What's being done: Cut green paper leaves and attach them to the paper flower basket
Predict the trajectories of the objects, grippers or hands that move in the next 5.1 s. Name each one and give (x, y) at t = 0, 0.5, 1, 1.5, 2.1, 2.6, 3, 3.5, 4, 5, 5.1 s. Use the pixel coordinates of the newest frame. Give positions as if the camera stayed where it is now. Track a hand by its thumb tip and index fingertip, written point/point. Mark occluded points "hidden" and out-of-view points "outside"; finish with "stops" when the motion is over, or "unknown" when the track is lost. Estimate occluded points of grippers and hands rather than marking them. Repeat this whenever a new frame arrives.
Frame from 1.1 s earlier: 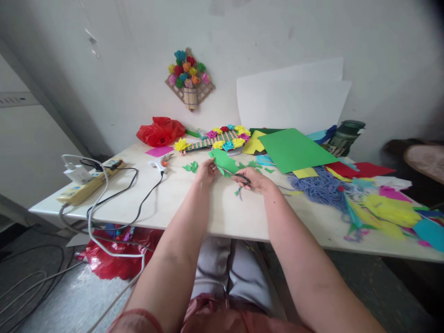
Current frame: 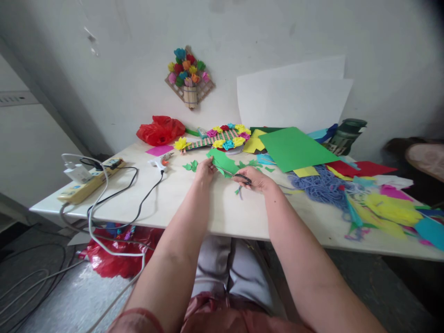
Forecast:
black-handled scissors: (237, 176) (236, 175) (236, 174) (238, 170) (237, 169) (238, 169) (243, 162) (243, 165) (240, 174) stops
small green paper sheet: (223, 161) (224, 161) (224, 161) (231, 152) (232, 153) (228, 160) (235, 171) stops
small green paper leaf: hidden hidden hidden hidden hidden hidden (222, 167) (228, 166) (233, 165) stops
left hand: (214, 157)/(211, 159) (214, 158)/(214, 158) (214, 157)/(213, 158) (224, 159)/(221, 162) (226, 164)/(223, 162) (224, 165)/(222, 162) (225, 162)/(222, 159) (228, 165)/(228, 160) (230, 168)/(231, 163) (235, 170)/(237, 167) (236, 171)/(238, 168)
right hand: (232, 180)/(238, 183) (231, 181)/(236, 182) (230, 179)/(237, 181) (230, 174)/(234, 175) (229, 173)/(235, 174) (228, 172)/(235, 175) (235, 162)/(237, 165) (240, 172)/(243, 173) (236, 167)/(235, 170) stops

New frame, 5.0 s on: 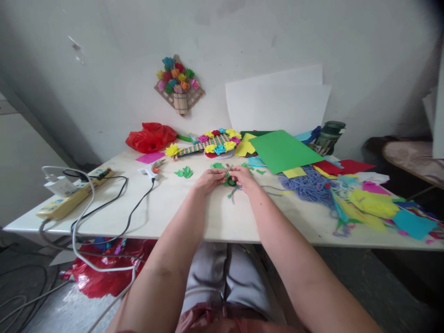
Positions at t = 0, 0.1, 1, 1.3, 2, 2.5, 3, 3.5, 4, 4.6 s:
small green paper leaf: (227, 173) (227, 173) (228, 173) (230, 171) (231, 170) (231, 173) (230, 172) (203, 163) (196, 167) (188, 173)
left hand: (227, 175)/(229, 171) (228, 175)/(229, 172) (228, 170)/(226, 177) (230, 169)/(227, 176) (230, 166)/(225, 177) (230, 170)/(224, 176) (230, 170)/(225, 175) (202, 164)/(201, 168) (200, 166)/(198, 164) (223, 177)/(222, 172)
right hand: (229, 173)/(228, 171) (229, 173)/(229, 171) (228, 167)/(232, 171) (230, 164)/(234, 171) (233, 163)/(240, 169) (230, 164)/(238, 170) (229, 163)/(235, 169) (236, 162)/(236, 168) (233, 171)/(231, 172) (232, 179)/(228, 174)

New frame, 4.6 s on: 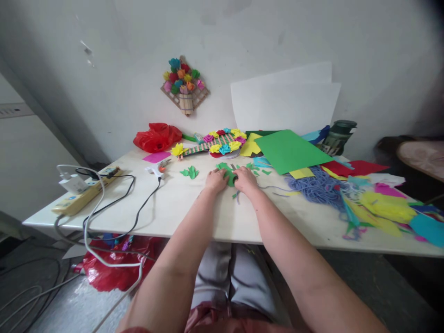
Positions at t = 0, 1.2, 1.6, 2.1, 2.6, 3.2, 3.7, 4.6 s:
black-handled scissors: (235, 177) (255, 178) stops
small green paper sheet: (228, 174) (228, 180) (230, 180) (229, 180) (227, 176) (225, 175) (222, 163) (230, 160)
left hand: (228, 176)/(227, 171) (223, 177)/(220, 168) (225, 177)/(220, 168) (222, 176)/(224, 173) (216, 171)/(214, 166) (220, 166)/(216, 171) (212, 160)/(211, 161) (220, 162)/(218, 166)
right hand: (238, 179)/(233, 174) (237, 178)/(235, 178) (235, 180)/(230, 178) (227, 179)/(228, 179) (229, 182)/(227, 183) (228, 176)/(226, 177) unknown

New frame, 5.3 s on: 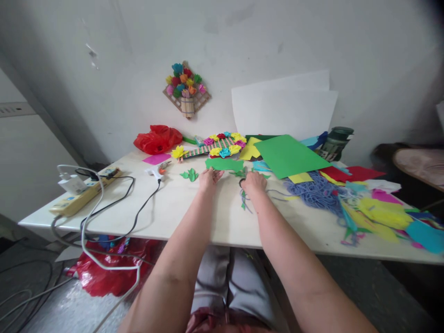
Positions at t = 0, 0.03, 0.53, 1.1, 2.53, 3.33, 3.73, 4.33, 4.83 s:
black-handled scissors: (243, 180) (243, 180) (245, 178) (247, 170) (234, 179) (235, 176) stops
right hand: (246, 180)/(248, 179) (246, 181)/(248, 179) (248, 180)/(248, 177) (242, 166)/(245, 165) (228, 182)/(234, 185) (228, 174)/(230, 181) stops

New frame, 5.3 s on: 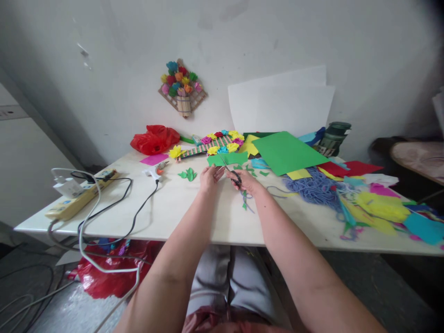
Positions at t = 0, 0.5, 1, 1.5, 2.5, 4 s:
right hand: (224, 172)/(229, 178) (224, 175)/(229, 179) (224, 175)/(229, 180) (224, 178)/(229, 181) (223, 180)/(232, 183) (220, 182)/(227, 182)

